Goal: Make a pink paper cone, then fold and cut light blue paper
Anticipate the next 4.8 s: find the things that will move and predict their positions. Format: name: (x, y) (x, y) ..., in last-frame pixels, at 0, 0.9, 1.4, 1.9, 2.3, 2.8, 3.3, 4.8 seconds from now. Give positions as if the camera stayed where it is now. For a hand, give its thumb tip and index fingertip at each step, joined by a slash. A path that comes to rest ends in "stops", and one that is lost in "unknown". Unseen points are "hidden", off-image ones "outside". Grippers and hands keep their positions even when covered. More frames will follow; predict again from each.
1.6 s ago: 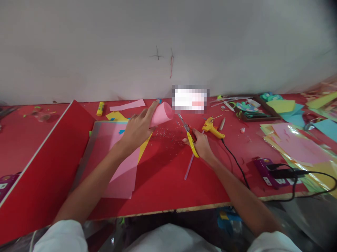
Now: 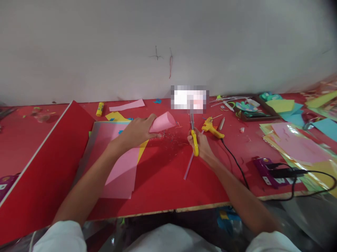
pink paper cone: (158, 124) (158, 132) (158, 133) (156, 119) (157, 116) (160, 117) (159, 119) (154, 128)
left hand: (160, 134)/(153, 123) (163, 140)/(160, 124) (162, 141)/(162, 123) (155, 129)/(155, 109) (155, 124)/(155, 102) (156, 125)/(159, 103) (157, 127)/(160, 105) (160, 140)/(164, 117)

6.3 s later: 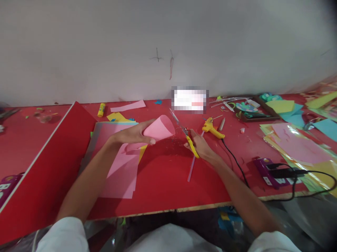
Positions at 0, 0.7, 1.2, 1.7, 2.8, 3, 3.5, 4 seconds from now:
pink paper cone: (153, 131) (152, 139) (151, 137) (159, 129) (158, 115) (158, 115) (160, 116) (159, 119)
left hand: (156, 143)/(165, 124) (153, 151)/(165, 135) (152, 150)/(165, 134) (161, 136)/(162, 122) (150, 124)/(153, 106) (149, 123)/(153, 104) (152, 124)/(156, 106) (161, 128)/(159, 107)

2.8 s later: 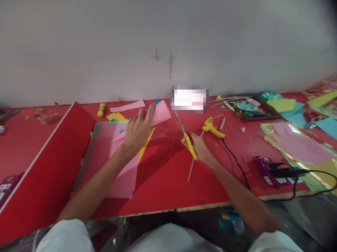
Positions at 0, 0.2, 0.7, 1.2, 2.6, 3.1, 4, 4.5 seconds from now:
pink paper cone: (157, 115) (157, 115) (159, 116) (158, 119) (157, 124) (154, 126) (155, 119) (155, 122)
left hand: (150, 124)/(152, 106) (148, 122)/(152, 104) (152, 124)/(155, 106) (161, 128)/(158, 107) (161, 132)/(161, 113) (162, 138)/(162, 116) (163, 129)/(157, 103) (158, 129)/(160, 111)

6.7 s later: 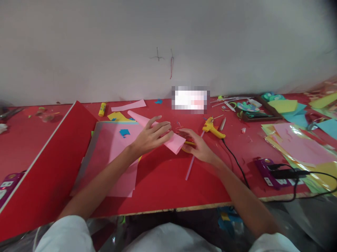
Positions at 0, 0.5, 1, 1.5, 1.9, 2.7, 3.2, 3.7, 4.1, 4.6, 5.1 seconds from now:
pink paper cone: (161, 132) (162, 133) (161, 133) (166, 122) (162, 126) (167, 129) (166, 129) (168, 130) (168, 132) (165, 126) (166, 126)
yellow and red scissors: (188, 141) (179, 141) stops
left hand: (162, 133)/(171, 136) (166, 138)/(172, 141) (171, 142)/(173, 142) (163, 127)/(164, 126) (157, 122)/(158, 123) (160, 124)/(161, 126) (159, 124)/(159, 127) (160, 124)/(159, 126) (159, 123)/(162, 123) (156, 118)/(155, 119) (157, 118)/(155, 120)
right hand: (182, 140)/(180, 132) (180, 153)/(173, 133) (176, 145)/(171, 131) (187, 140)/(176, 129) (181, 147)/(170, 134) (186, 144)/(172, 134) (186, 143)/(173, 138) (186, 144)/(174, 137) (184, 143)/(176, 130) (187, 135)/(189, 134) (190, 136)/(186, 134)

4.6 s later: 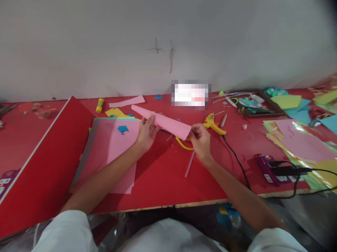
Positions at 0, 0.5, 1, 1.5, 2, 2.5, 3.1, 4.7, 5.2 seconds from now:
pink paper cone: (164, 122) (165, 123) (165, 122) (165, 123) (166, 125) (169, 123) (165, 139) (151, 106) (155, 108)
yellow and red scissors: (179, 139) (179, 139) (179, 139) (179, 139) (179, 139) (179, 139) (179, 139) (186, 132) (185, 131)
left hand: (154, 114)/(153, 115) (155, 114)/(153, 116) (156, 114)/(155, 115) (157, 114)/(157, 116) (159, 115)/(158, 117) (162, 116)/(162, 120) (156, 136)/(176, 124) (142, 111)/(147, 88) (146, 115)/(154, 91)
right hand: (187, 132)/(188, 130) (189, 133)/(186, 131) (185, 134)/(183, 130) (182, 137)/(181, 129) (189, 134)/(189, 127) (184, 134)/(184, 134) (180, 136)/(175, 135) (181, 136)/(183, 136) (179, 137)/(184, 139)

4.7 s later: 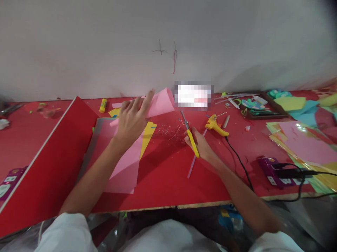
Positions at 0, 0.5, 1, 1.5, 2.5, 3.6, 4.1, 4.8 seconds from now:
pink paper cone: (155, 106) (159, 109) (159, 109) (159, 113) (162, 117) (168, 132) stops
yellow and red scissors: (189, 132) (188, 132) (189, 132) (190, 130) (197, 128) (201, 130) (198, 131) (196, 133)
left hand: (146, 111)/(151, 88) (150, 115)/(158, 91) (151, 114)/(158, 92) (156, 121)/(160, 100) (155, 122)/(164, 104) (159, 134)/(175, 123) (161, 135)/(176, 123) (162, 134)/(175, 119)
right hand: (184, 136)/(186, 137) (182, 138)/(187, 140) (183, 136)/(193, 140) (184, 136)/(193, 135) (186, 132)/(195, 134) (184, 137)/(192, 133) stops

